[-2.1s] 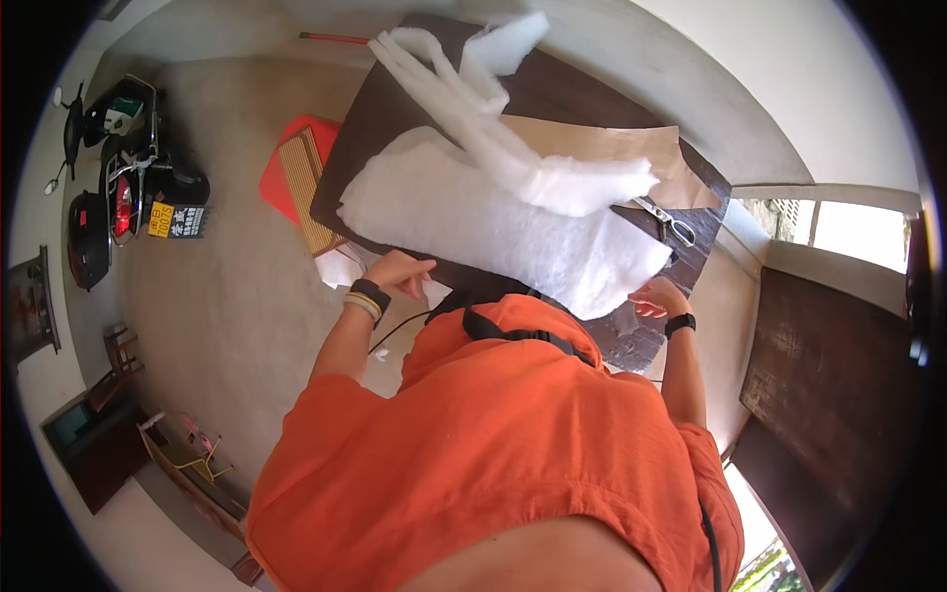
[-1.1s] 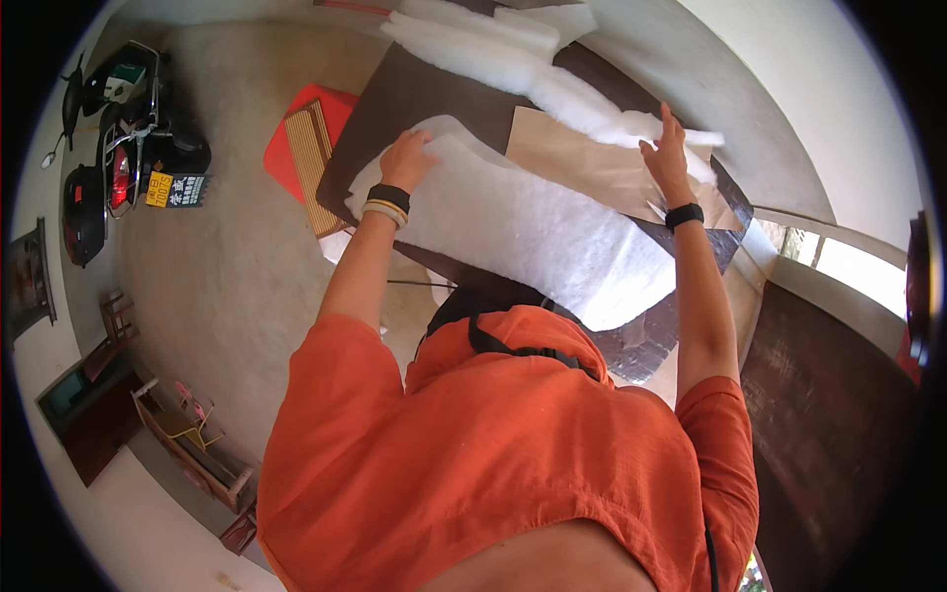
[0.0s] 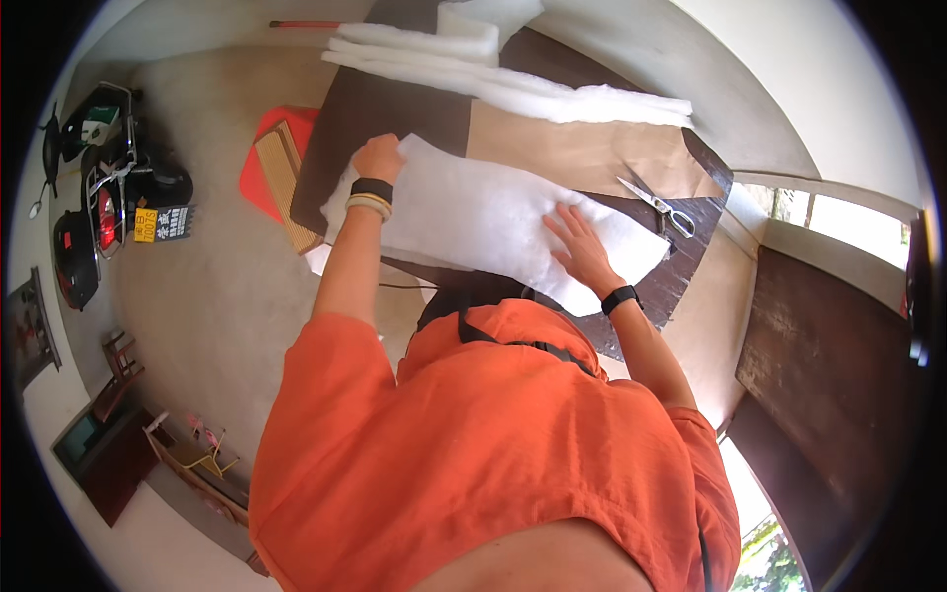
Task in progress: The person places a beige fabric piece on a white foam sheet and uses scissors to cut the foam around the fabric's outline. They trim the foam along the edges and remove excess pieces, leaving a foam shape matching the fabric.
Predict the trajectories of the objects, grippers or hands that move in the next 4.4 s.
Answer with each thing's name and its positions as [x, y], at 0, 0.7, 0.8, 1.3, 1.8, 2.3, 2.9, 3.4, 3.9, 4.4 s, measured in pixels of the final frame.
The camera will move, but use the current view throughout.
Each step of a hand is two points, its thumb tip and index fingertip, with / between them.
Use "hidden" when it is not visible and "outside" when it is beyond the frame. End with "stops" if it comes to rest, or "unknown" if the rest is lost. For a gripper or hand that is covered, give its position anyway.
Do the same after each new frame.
white foam sheet: [491, 216] [475, 216] [478, 216] [509, 223] stops
beige fabric pattern piece: [584, 154] [584, 154] [584, 154] [584, 154] [584, 154] [597, 145] [767, 190] [770, 464] [751, 393] [514, 232]
left hand: [405, 157]/[394, 143] [395, 168]/[389, 163] [395, 161]/[389, 153] [366, 153]/[361, 142] [454, 207]/[457, 175] [467, 225]/[470, 194] [472, 194]/[468, 172] [531, 221]/[528, 183] [624, 271]/[631, 261] [444, 238]/[470, 231]
right hand: [557, 253]/[546, 218] [560, 253]/[546, 217] [561, 253]/[548, 218] [640, 256]/[661, 231] [693, 223]/[702, 215] [688, 170]/[686, 169] [822, 180]/[820, 173] [838, 386]/[863, 315] [825, 438]/[857, 389] [656, 269]/[650, 258]

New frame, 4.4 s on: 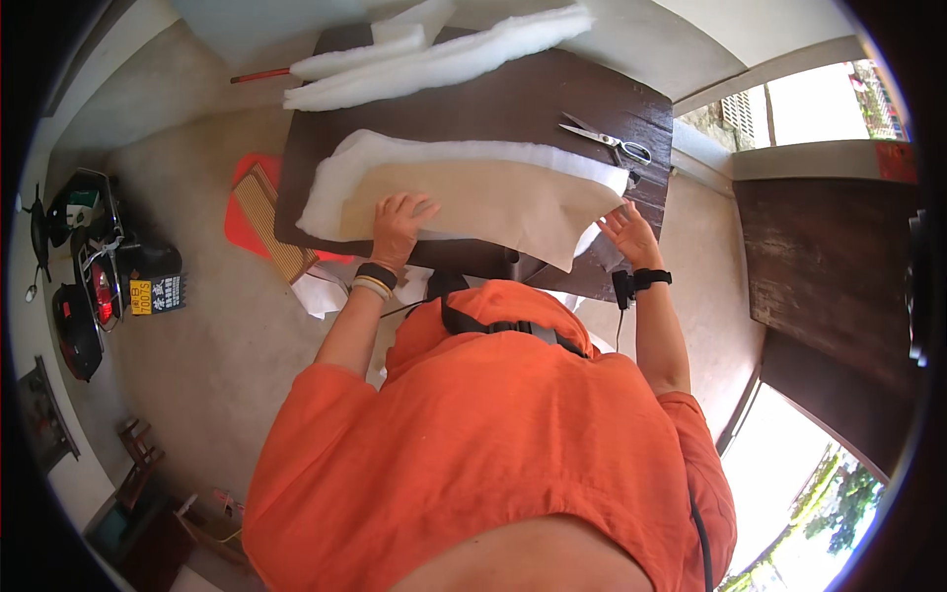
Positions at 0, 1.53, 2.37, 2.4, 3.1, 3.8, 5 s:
beige fabric pattern piece: [481, 200] [466, 165] [554, 121] [583, 114] [584, 204] [503, 193] [463, 182]
left hand: [416, 215]/[438, 203] [446, 137]/[432, 66] [595, 88]/[625, 21] [615, 97]/[656, 30] [479, 217]/[465, 180] [367, 203]/[360, 201] [359, 196]/[351, 192]
right hand: [627, 203]/[619, 198] [599, 158]/[606, 156] [525, 181]/[520, 152] [525, 176]/[516, 153] [624, 170]/[605, 159] [599, 177]/[572, 161] [575, 203]/[578, 212]

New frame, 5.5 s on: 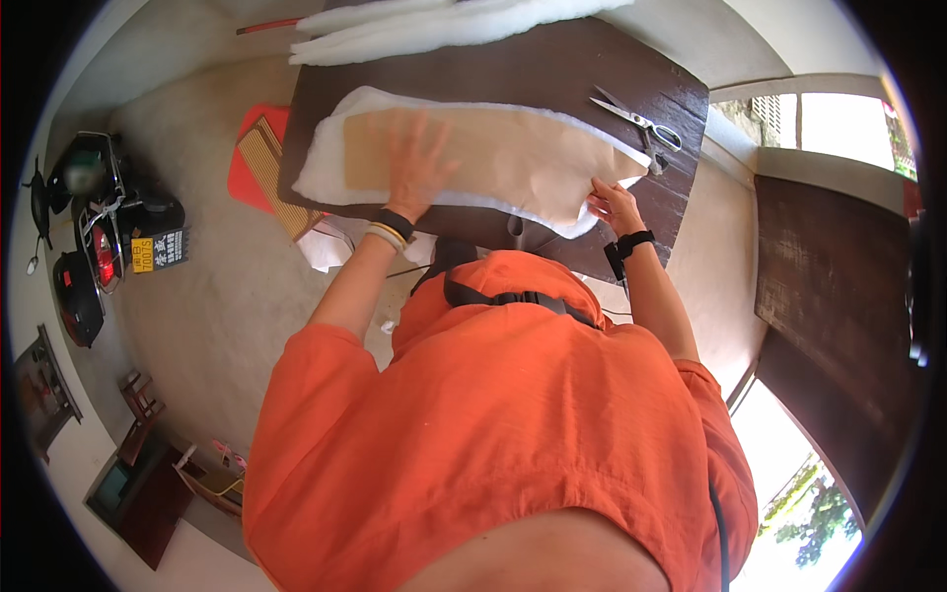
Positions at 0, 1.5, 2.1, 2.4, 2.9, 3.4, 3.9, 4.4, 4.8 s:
white foam sheet: [471, 155] [471, 155] [471, 155] [477, 140] [453, 140] [439, 134] [433, 132] [440, 121] [435, 121]
beige fabric pattern piece: [488, 154] [496, 132] [489, 131] [487, 134] [467, 133] [452, 128] [446, 129] stops
metal tailor's scissors: [642, 124] [642, 124] [642, 124] [640, 130] [644, 188] [615, 253] [511, 257] [542, 260] [520, 268]
dark grey-brown cloth scrap: [530, 234] [765, 192] [646, 87] stops
left hand: [455, 161]/[449, 121] [497, 188]/[510, 131] [544, 201]/[543, 183] [529, 196]/[526, 205] [496, 181]/[487, 185] [504, 172]/[508, 178] [507, 185]/[536, 157] [498, 162]/[524, 145] [496, 186]/[527, 161]
right hand: [595, 180]/[595, 187] [786, 170]/[781, 162] [654, 121]/[651, 111] [650, 168]/[651, 152] [640, 221]/[643, 216] [595, 270]/[609, 250] [497, 285]/[507, 257] [516, 276]/[540, 256] [498, 294]/[517, 267]

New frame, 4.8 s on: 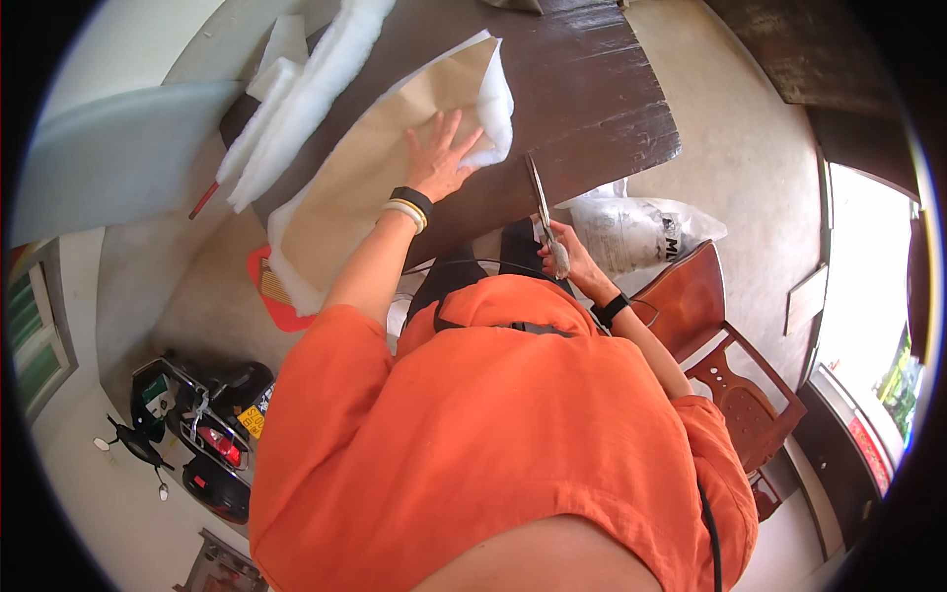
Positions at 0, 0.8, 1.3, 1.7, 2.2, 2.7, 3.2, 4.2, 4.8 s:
beige fabric pattern piece: [388, 154] [376, 174] [380, 167] [386, 145] stops
metal tailor's scissors: [546, 222] [514, 219] [514, 217] [514, 221] [504, 211] [505, 174] [506, 176] [490, 169] [488, 173]
left hand: [473, 169]/[479, 128] [312, 237]/[299, 242] [301, 238]/[296, 232] [291, 235]/[274, 228] [458, 134]/[458, 95] [471, 148]/[468, 93] [473, 149]/[466, 93] unknown
right hand: [545, 258]/[546, 222] [535, 243]/[543, 214] [528, 244]/[542, 212] [529, 251]/[539, 218] [510, 252]/[517, 215] [509, 223]/[515, 192] [504, 217]/[515, 195] [490, 198]/[499, 185] [483, 193]/[492, 179]

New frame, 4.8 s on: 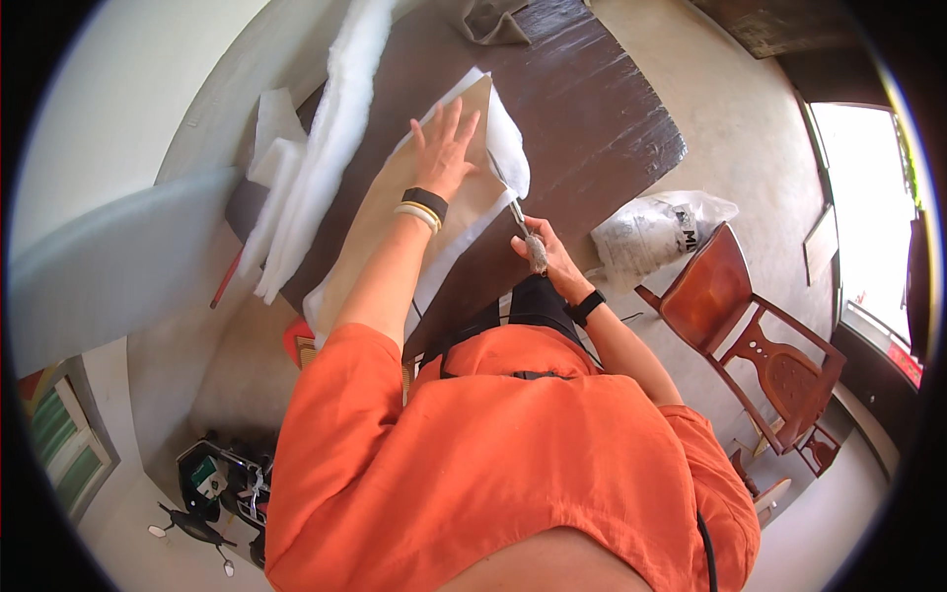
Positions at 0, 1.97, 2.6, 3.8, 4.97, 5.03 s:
metal tailor's scissors: [522, 225] [490, 140] [490, 125] [608, 110] [606, 174] [606, 174]
small curved white foam offcut: hidden hidden [505, 84] [505, 84] [509, 170] [537, 247]
left hand: [473, 167]/[475, 113] [477, 167]/[473, 112] [477, 170]/[473, 112] [477, 173]/[471, 114] [486, 219]/[456, 201] [479, 236]/[458, 222]
right hand: [516, 241]/[519, 223] [486, 164]/[496, 162] [485, 143]/[499, 141] [607, 148]/[610, 111] [533, 86]/[523, 83] [550, 170]/[535, 165]

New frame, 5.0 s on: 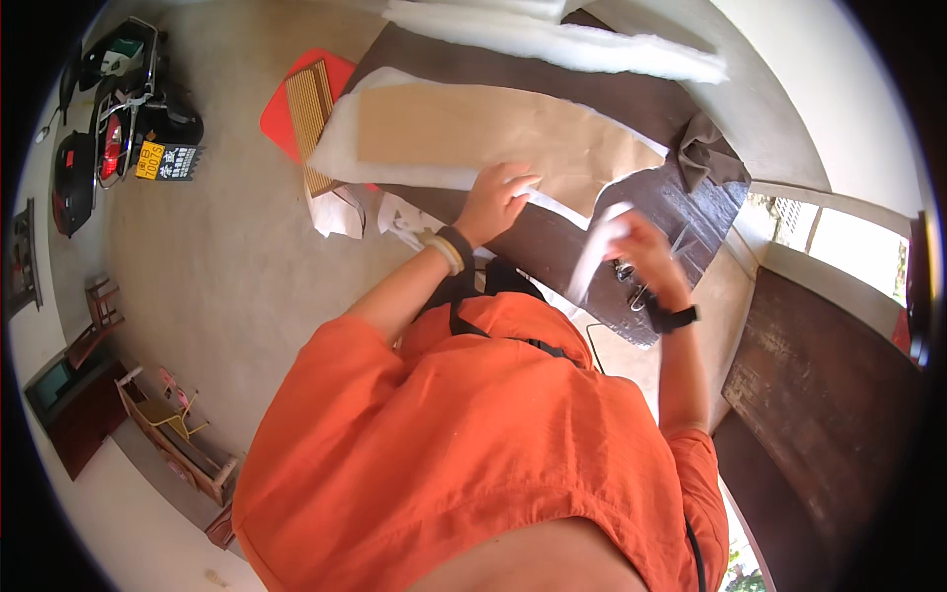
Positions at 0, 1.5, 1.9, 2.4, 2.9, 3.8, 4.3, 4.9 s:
white foam sheet: [485, 136] [485, 136] [483, 129] [498, 149] [508, 159] stops
beige fabric pattern piece: [500, 130] [500, 130] [501, 126] [513, 146] [525, 159] stops
metal tailor's scissors: [638, 289] [638, 289] [676, 293] [669, 304] [674, 312] [649, 353] [588, 349] [552, 324]
left hand: [523, 198]/[530, 175] [522, 196]/[523, 194] [536, 176]/[532, 177] [548, 207]/[544, 203] [554, 222]/[549, 220] [531, 214]/[527, 212] [524, 209]/[520, 214] [530, 207]/[530, 212]
right hand: [615, 240]/[612, 226] [662, 265]/[671, 261] [637, 273]/[646, 265] [638, 284]/[648, 271] [643, 296]/[655, 284] [647, 350]/[652, 314] [586, 311]/[579, 274] [582, 279]/[577, 248]

